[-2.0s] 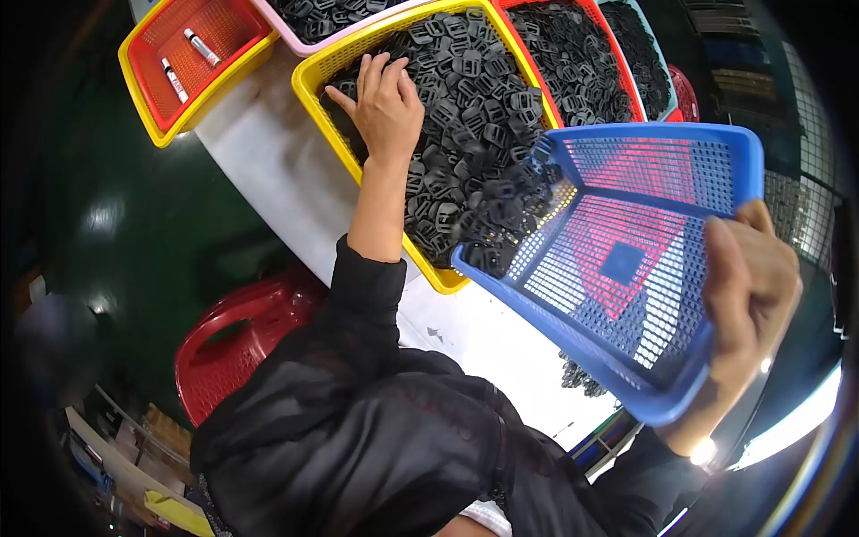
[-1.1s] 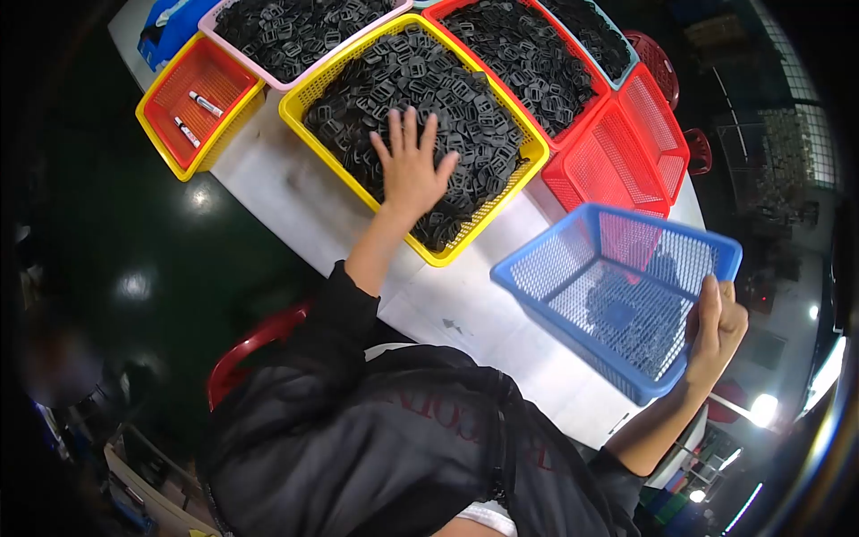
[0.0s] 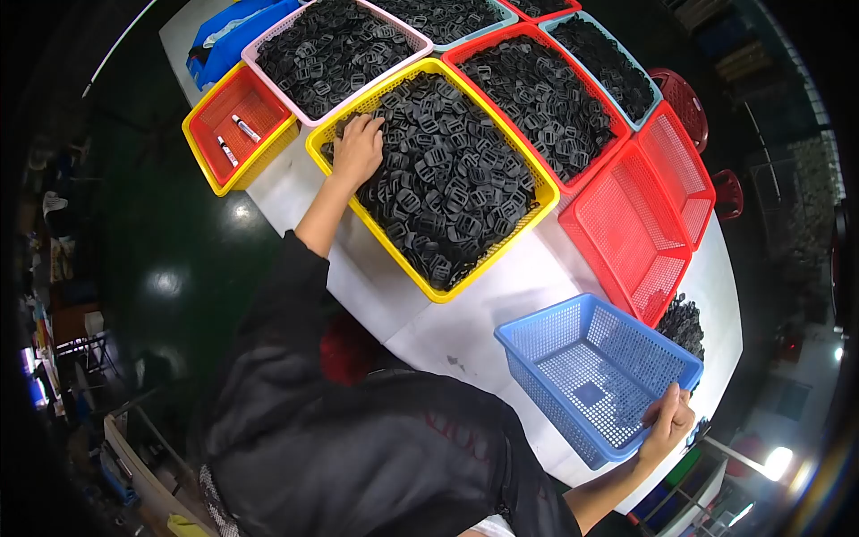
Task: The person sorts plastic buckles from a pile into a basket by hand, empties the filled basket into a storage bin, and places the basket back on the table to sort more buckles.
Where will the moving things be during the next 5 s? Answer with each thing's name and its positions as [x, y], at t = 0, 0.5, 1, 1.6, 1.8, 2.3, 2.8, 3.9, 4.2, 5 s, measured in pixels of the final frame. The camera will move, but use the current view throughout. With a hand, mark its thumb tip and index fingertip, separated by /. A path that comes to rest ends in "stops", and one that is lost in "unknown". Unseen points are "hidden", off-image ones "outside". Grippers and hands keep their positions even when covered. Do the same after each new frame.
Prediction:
blue plastic basket: [597, 376] [592, 414] [592, 476] [624, 511] [594, 445] [588, 424] [605, 466] [605, 455] stops
left hand: [383, 135]/[379, 117] [418, 185]/[412, 153] [485, 220]/[494, 191] [597, 442]/[591, 430] [598, 453]/[604, 438] [584, 446]/[596, 422] [615, 400]/[618, 390] [642, 377]/[643, 369] [644, 397]/[645, 389] [610, 366]/[609, 350]
right hand: [675, 386]/[649, 418] [663, 439]/[634, 460] [643, 506]/[615, 515] [655, 530]/[636, 533] outside [593, 518]/[592, 508] [624, 492]/[628, 483] [624, 484]/[627, 477] [616, 493]/[620, 485] [605, 498]/[614, 491]

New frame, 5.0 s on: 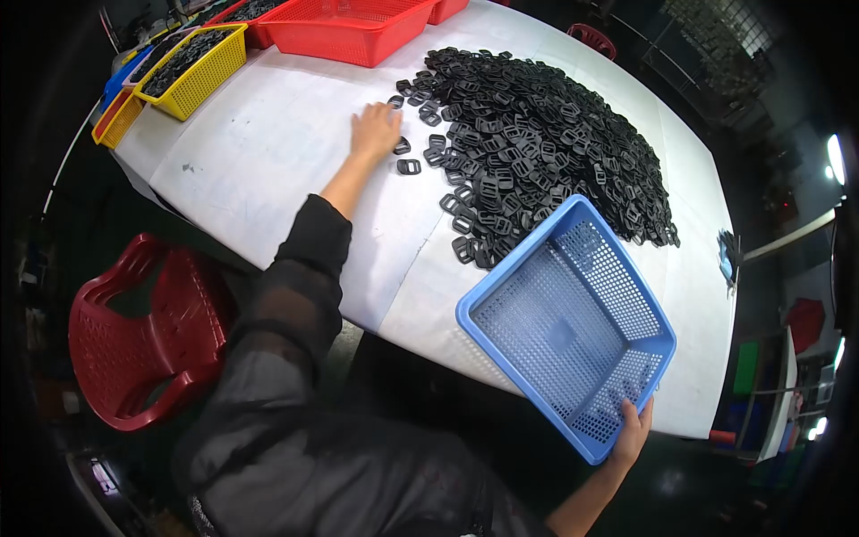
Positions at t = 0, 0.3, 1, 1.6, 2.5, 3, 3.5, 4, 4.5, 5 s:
blue plastic basket: [566, 326] [590, 329] [427, 409] stops
black plastic buckle: hidden hidden hidden hidden [495, 336] [470, 337] [498, 343] stops
black plastic buckle: hidden hidden hidden hidden [530, 334] [527, 336] [516, 352] stops
black plastic buckle: hidden hidden hidden hidden [530, 356] [530, 356] [530, 356] [524, 330] [531, 328] [531, 328]
black plastic buckle: hidden hidden hidden hidden [533, 295] [533, 295] [533, 295] [533, 295] [522, 311] hidden
left hand: [397, 114]/[388, 104] [478, 174]/[458, 150] [351, 399]/[362, 381] [444, 288]/[451, 261] [471, 333]/[487, 313] [461, 330]/[468, 308] [485, 324]/[493, 314] [504, 302]/[514, 286] [509, 311]/[521, 302] [562, 330]/[568, 318]
right hand: [626, 403]/[637, 382] [628, 422]/[641, 403] [494, 455]/[508, 436] [522, 334]/[526, 315] [523, 344]/[535, 325] [518, 338]/[526, 331] [529, 351]/[536, 342] [532, 321]/[536, 315] [551, 290]/[552, 283] [590, 334]/[595, 324]

